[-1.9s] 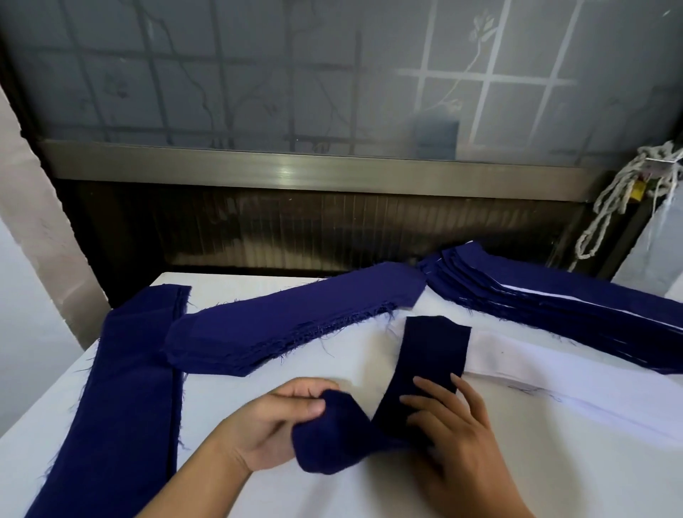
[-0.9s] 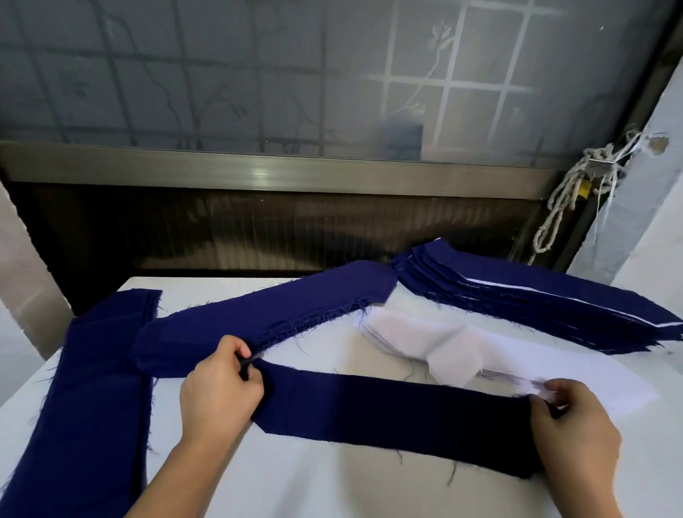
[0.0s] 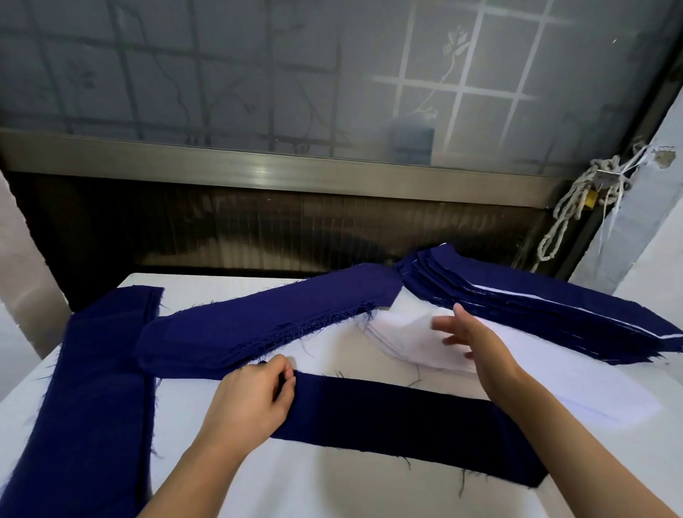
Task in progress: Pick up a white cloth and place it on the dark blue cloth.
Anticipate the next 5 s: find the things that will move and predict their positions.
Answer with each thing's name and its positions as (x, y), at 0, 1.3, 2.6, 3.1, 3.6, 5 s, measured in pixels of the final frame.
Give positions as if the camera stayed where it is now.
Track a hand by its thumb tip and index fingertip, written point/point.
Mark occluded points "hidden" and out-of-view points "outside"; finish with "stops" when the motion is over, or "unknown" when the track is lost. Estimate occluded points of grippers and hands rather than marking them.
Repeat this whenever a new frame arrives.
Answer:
dark blue cloth strip: (406, 422) (401, 425) (407, 450) stops
white cloth strip: (512, 368) (503, 370) (397, 390) (406, 420) (407, 418) (412, 418)
left hand: (289, 380)/(285, 384) (296, 367)/(287, 389) (263, 345)/(261, 358) (266, 369)/(266, 378) (262, 366)/(269, 367) (286, 382)/(289, 370)
right hand: (454, 306)/(428, 328) (425, 344)/(427, 346) (525, 415)/(513, 382) (532, 429)/(535, 403) (532, 427)/(541, 400) (492, 359)/(482, 350)

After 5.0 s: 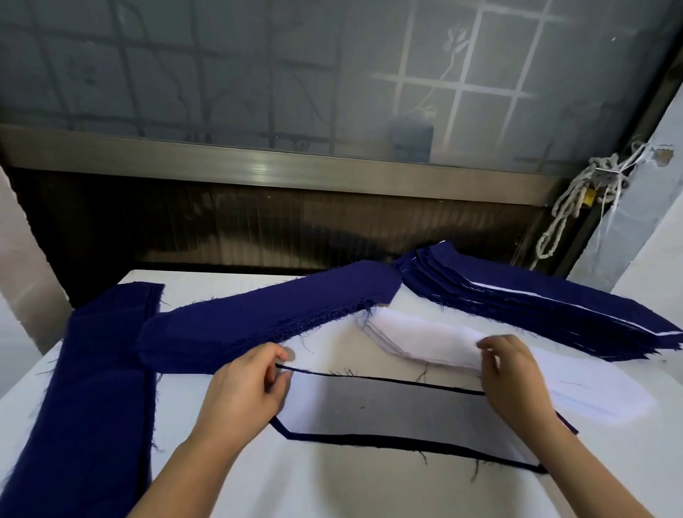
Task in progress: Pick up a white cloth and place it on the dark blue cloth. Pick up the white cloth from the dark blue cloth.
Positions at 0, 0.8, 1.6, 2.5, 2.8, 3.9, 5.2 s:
white cloth strip: (411, 412) (408, 409) (399, 429) (399, 429) (399, 429) hidden hidden
white cloth strip: (544, 376) (507, 363) (425, 401) (384, 386) (401, 399) (413, 409) (433, 422)
dark blue cloth strip: hidden hidden hidden hidden hidden (273, 315) (287, 309)
left hand: (286, 377)/(289, 365) (285, 371)/(287, 369) (298, 384)/(283, 403) (272, 359)/(267, 369) (273, 365)/(254, 381) (268, 373)/(253, 395) (192, 314)/(182, 313)
right hand: (490, 355)/(480, 347) (427, 325)/(420, 332) (323, 378)/(312, 353) (438, 391)/(414, 358) (492, 416)/(484, 404) (546, 409)/(541, 397) (553, 422)/(563, 426)

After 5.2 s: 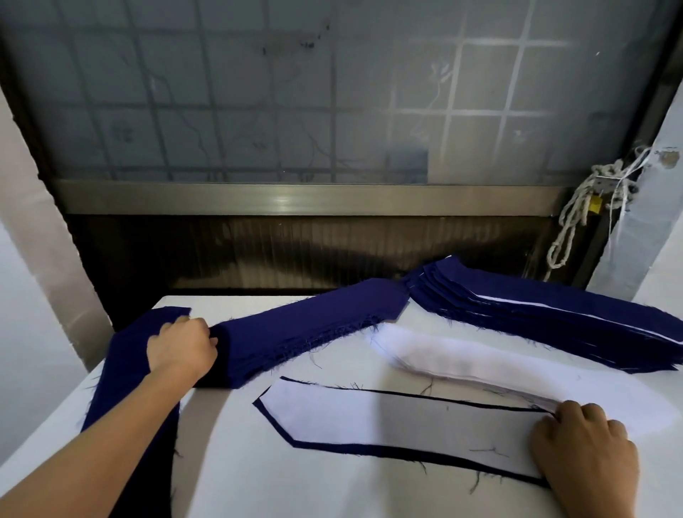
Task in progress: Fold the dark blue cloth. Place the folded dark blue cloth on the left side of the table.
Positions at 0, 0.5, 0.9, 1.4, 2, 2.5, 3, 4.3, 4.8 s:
dark blue cloth strip: (297, 327) (295, 324) (314, 318) (321, 314) (355, 330) (378, 372) (413, 418) (411, 416) (408, 426)
left hand: (211, 333)/(202, 333) (237, 349)/(240, 351) (266, 348)/(264, 338) (286, 354)/(284, 354) (272, 354)/(271, 352) (242, 348)/(244, 347) (277, 365)/(275, 370) (275, 372)/(274, 382) (277, 371)/(264, 386)
right hand: (559, 434)/(571, 439) (556, 435)/(566, 440) (553, 428)/(563, 432) (530, 407)/(536, 403) (354, 376)/(346, 377) (510, 406)/(511, 399) (556, 439)/(557, 405) (565, 422)/(566, 419) (567, 429)/(567, 424)

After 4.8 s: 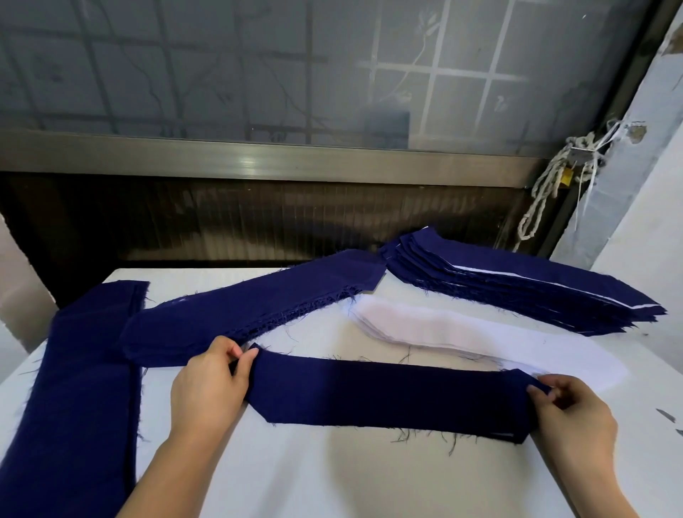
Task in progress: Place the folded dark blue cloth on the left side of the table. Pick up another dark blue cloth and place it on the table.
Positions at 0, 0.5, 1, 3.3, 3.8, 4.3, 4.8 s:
dark blue cloth strip: (384, 423) (392, 426) (399, 430) hidden hidden hidden hidden
dark blue cloth strip: (390, 395) (388, 393) (389, 399) (32, 422) (41, 405) stops
dark blue cloth strip: hidden hidden (257, 301) (257, 301) (257, 301) (271, 302) (279, 299)
left hand: (251, 346)/(237, 361) (266, 355)/(238, 370) (255, 372)/(252, 373) (118, 285)/(129, 282) (179, 312)/(173, 312) (172, 319)/(154, 323) (194, 328)/(187, 332)
right hand: (535, 389)/(536, 385) (515, 388)/(532, 403) (512, 384)/(510, 381) unknown

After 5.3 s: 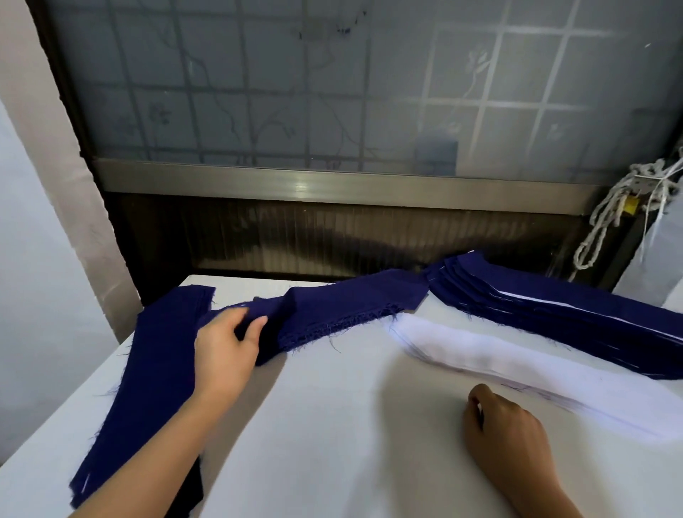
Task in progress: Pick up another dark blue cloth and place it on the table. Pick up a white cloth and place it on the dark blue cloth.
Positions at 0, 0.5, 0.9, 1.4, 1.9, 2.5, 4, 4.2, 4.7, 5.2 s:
dark blue cloth strip: (326, 307) (367, 327) (366, 329) (379, 380) (427, 392) (427, 412) (422, 432) stops
white cloth strip: hidden hidden hidden hidden hidden (523, 363) (515, 379) (454, 405) (447, 399) (397, 392)
left hand: (261, 318)/(255, 312) (335, 368)/(337, 373) (337, 370)/(336, 374) (282, 341)/(281, 345) (285, 344)/(282, 352) (318, 374)/(315, 372) (331, 367)/(328, 385) (322, 369)/(319, 398) (321, 368)/(326, 376) (310, 355)/(310, 365)
right hand: (472, 405)/(476, 413) (470, 405)/(474, 415) (373, 405)/(366, 360) (483, 404)/(470, 386) (564, 389)/(584, 379) (550, 408)/(547, 384) (413, 344)/(410, 352) (366, 396)/(359, 384) (362, 383)/(346, 355) (410, 384)/(400, 369)

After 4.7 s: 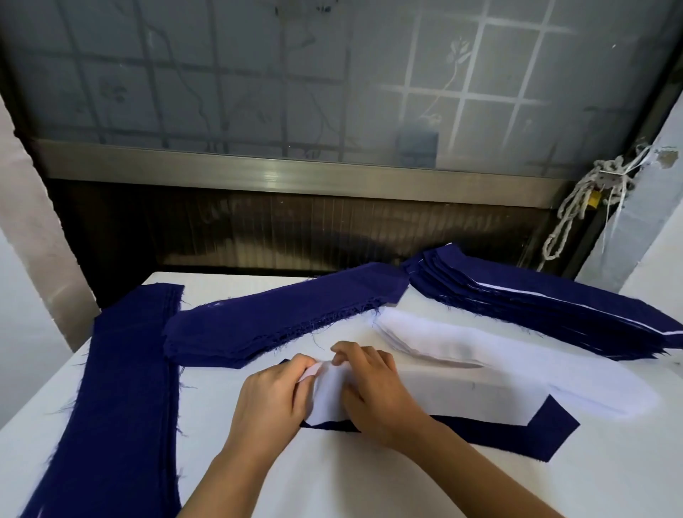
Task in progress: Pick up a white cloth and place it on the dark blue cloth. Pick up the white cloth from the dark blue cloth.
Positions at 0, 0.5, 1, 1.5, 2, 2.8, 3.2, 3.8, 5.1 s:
white cloth strip: (438, 393) (386, 388) (410, 390) (411, 402) (411, 402) (416, 404) (422, 404) (418, 402) (481, 428)
white cloth strip: hidden hidden hidden hidden hidden hidden (513, 359) (512, 362) (474, 370)
left hand: (308, 368)/(313, 376) (297, 355)/(296, 366) (282, 363)/(287, 368) (283, 370)/(286, 376) (286, 364)/(282, 377) (283, 361)/(279, 351) (312, 383)/(306, 393) (308, 380)/(307, 391) (292, 362)/(304, 390)
right hand: (351, 382)/(332, 353) (398, 379)/(387, 364) (529, 408)/(523, 408) (547, 401)/(559, 422) (550, 412)/(556, 425) (566, 421)/(558, 406) (567, 427)/(553, 430) (422, 327)/(421, 329) (374, 358)/(372, 361)

